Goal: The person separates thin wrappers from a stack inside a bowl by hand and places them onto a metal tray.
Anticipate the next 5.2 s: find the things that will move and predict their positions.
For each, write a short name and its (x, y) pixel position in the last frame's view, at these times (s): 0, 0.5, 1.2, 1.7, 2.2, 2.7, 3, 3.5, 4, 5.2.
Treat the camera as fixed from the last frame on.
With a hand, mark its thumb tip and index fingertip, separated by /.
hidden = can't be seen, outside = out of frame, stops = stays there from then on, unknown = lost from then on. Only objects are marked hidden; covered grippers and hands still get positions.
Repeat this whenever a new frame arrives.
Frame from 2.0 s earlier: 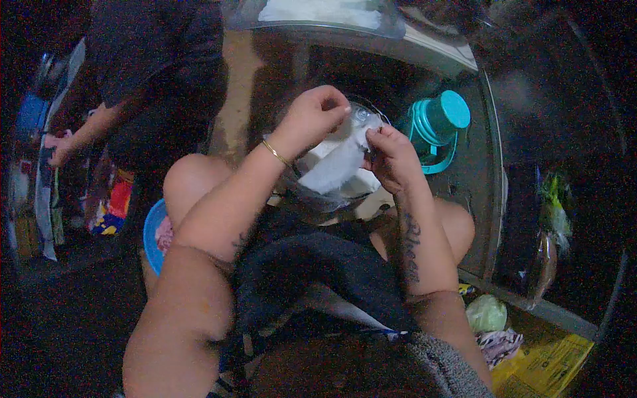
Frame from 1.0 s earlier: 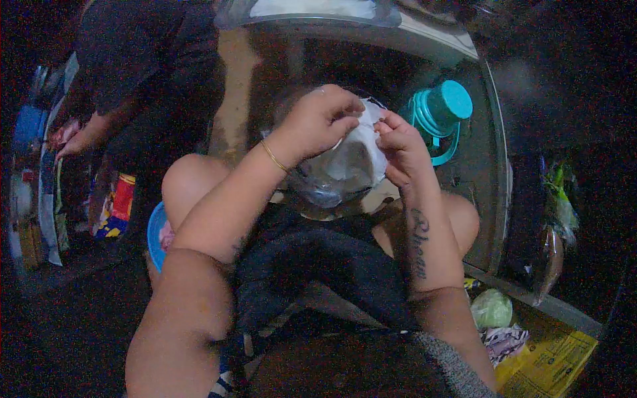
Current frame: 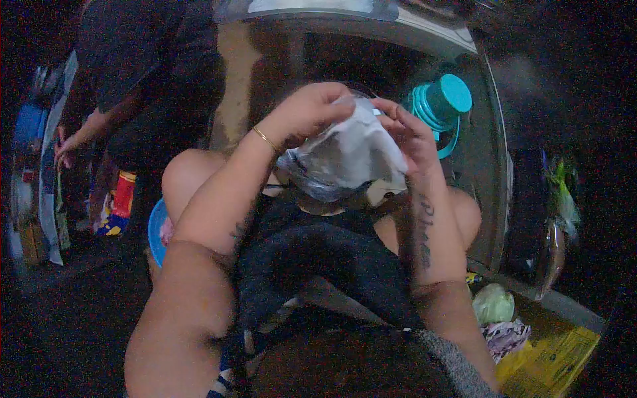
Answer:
thin white wrapper sheets: (356, 142) (334, 133) (330, 117) (330, 120) (363, 133) (361, 134) (366, 126) (365, 125) (365, 133) (364, 139)
left hand: (355, 107)/(346, 112) (318, 76)/(315, 84) (307, 68)/(310, 75) (301, 73)/(308, 79) (357, 134)/(355, 121) (355, 129)/(354, 121) (357, 131)/(355, 127) (358, 122)/(360, 114) (358, 121)/(350, 118) (355, 118)/(349, 120)
right hand: (399, 111)/(376, 102) (394, 120)/(374, 113) (382, 125)/(372, 111) (376, 112)/(354, 111) (373, 132)/(365, 121) (363, 136)/(354, 121) (364, 131)/(356, 115) (367, 130)/(356, 114) (373, 127)/(369, 112) (371, 130)/(374, 117)

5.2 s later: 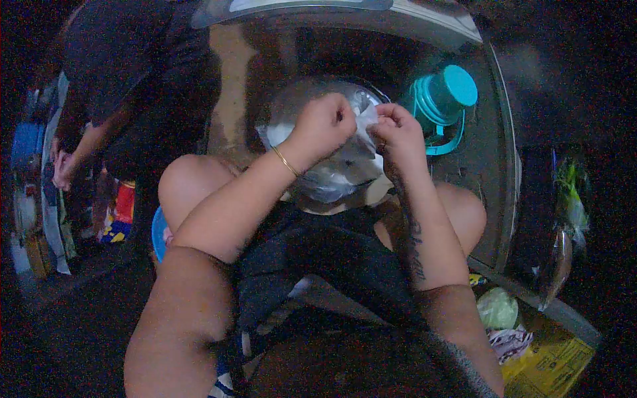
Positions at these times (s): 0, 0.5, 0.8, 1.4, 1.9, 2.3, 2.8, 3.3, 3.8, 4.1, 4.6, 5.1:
thin white wrapper sheets: (361, 137) (364, 140) (365, 144) (364, 141) (364, 138) (366, 138) (372, 140) (361, 137) (351, 145) (368, 146) (365, 144) (359, 150)
left hand: (351, 116)/(345, 118) (359, 122)/(353, 121) (364, 126)/(359, 124) (367, 129)/(361, 130) (365, 122)/(358, 128) (363, 118)/(357, 123) (362, 130)/(368, 120) (364, 117)/(361, 98) (352, 118)/(347, 122) (351, 118)/(350, 117) (351, 118)/(351, 108) (356, 125)/(353, 112)
right hand: (369, 128)/(372, 113) (370, 126)/(367, 115) (373, 120)/(368, 111) (374, 118)/(367, 103) (374, 118)/(371, 101) (377, 126)/(379, 106) (382, 119)/(387, 99) (373, 129)/(369, 104) (377, 133)/(372, 110) (368, 139)/(363, 131) (368, 122)/(364, 125) (367, 120)/(358, 125)

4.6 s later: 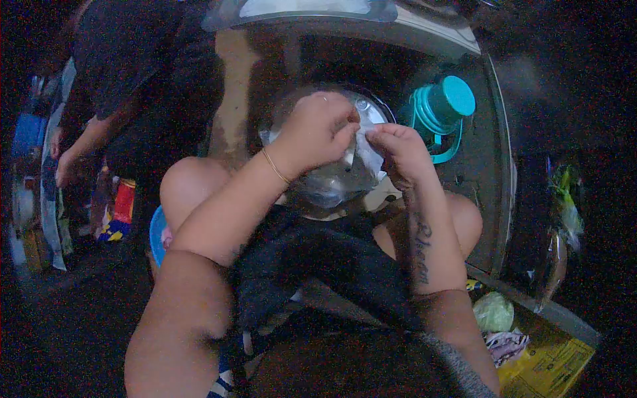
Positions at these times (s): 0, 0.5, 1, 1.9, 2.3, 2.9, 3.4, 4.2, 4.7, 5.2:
thin white wrapper sheets: (366, 151) (360, 157) (357, 156) (362, 153) (363, 156) (366, 152) (371, 149) (349, 124) (347, 121) (349, 134)
left hand: (353, 126)/(353, 116) (357, 132)/(355, 120) (355, 127)/(352, 123) (358, 126)/(356, 126) (363, 128)/(360, 127) (365, 133)/(362, 131) (351, 123)/(361, 127) (340, 100)/(357, 105) (340, 98)/(355, 112) (358, 119)/(354, 124)
right hand: (370, 130)/(366, 133) (368, 128)/(360, 133) (369, 131)/(362, 135) (373, 131)/(367, 135) (377, 128)/(371, 129) (379, 131)/(375, 134) (425, 122)/(412, 118) (361, 136)/(373, 123) (346, 146)/(353, 136) (363, 128)/(364, 130)

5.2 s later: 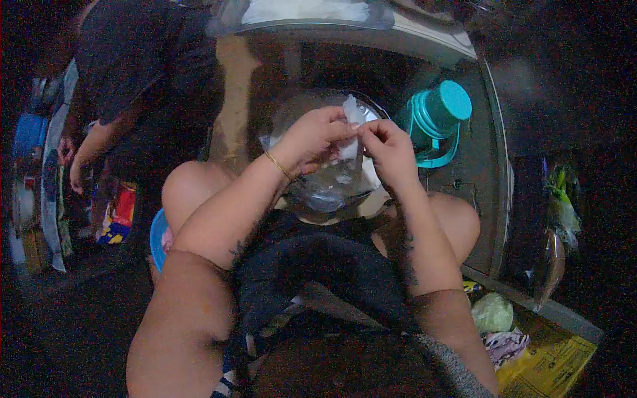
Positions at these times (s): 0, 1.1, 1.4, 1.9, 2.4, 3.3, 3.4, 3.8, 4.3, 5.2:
thin white wrapper sheets: (348, 137) (345, 153) (346, 152) (349, 149) (353, 146) stops
left hand: (357, 123)/(354, 128) (352, 131)/(345, 132) (351, 129)/(344, 129) (352, 126)/(346, 126) (350, 126)/(341, 125) (355, 132)/(348, 126) (359, 134)/(350, 129) (347, 126)/(339, 127) (348, 125)/(340, 124) (349, 122)/(340, 122)

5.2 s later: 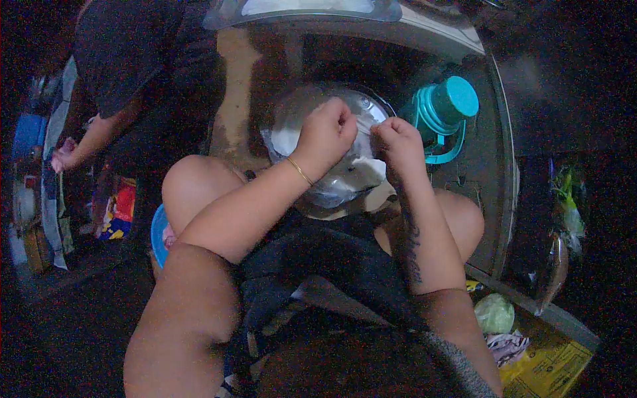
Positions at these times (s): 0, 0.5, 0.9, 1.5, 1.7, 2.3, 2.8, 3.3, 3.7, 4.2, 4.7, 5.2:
thin white wrapper sheets: (361, 141) (364, 138) (366, 133) (368, 128) (367, 129) (374, 137) (365, 144) (364, 151) (365, 152) (365, 145) (367, 142) (366, 151)
left hand: (354, 118)/(345, 118) (360, 118)/(349, 118) (368, 118)/(359, 116) (365, 118)/(360, 120) (363, 116)/(357, 118) (362, 108)/(360, 115) (361, 119)/(356, 126) (365, 117)/(359, 121) (364, 120)/(360, 124) (365, 118)/(363, 121) (361, 110)/(358, 117) (374, 124)/(364, 131)
right hand: (375, 128)/(376, 137) (375, 121)/(382, 128) (379, 119)/(382, 130) (378, 114)/(376, 121) (380, 117)/(378, 119) (399, 129)/(397, 133) (381, 133)/(383, 137) (374, 135)/(376, 138) (371, 130)/(368, 130) (373, 125)/(370, 131) (381, 127)/(375, 129) (382, 126)/(378, 127)

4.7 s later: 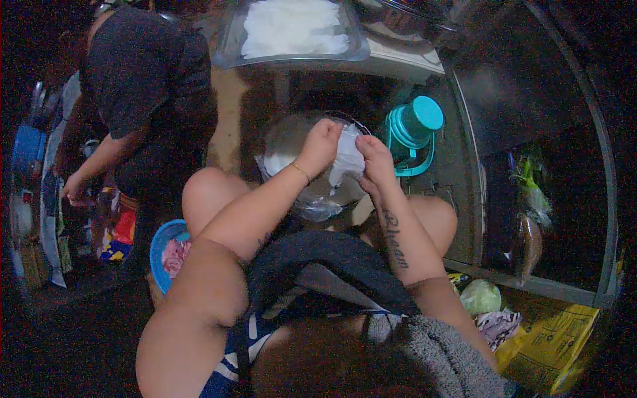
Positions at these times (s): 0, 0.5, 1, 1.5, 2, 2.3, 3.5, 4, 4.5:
left hand: (340, 126)/(337, 132) (352, 138)/(344, 145) (349, 129)/(345, 129) (344, 128)/(338, 128) (336, 122)/(330, 125) (342, 130)/(340, 130) (342, 142)/(332, 138) (348, 139)/(336, 141) (350, 139)/(343, 139)
right hand: (358, 140)/(352, 143) (359, 139)/(355, 141) (356, 141)/(353, 142) (362, 141)/(362, 144) (368, 139)/(369, 141) (358, 147)/(361, 145) (358, 142)/(357, 145) (356, 142)/(353, 145) (350, 142)/(350, 144)

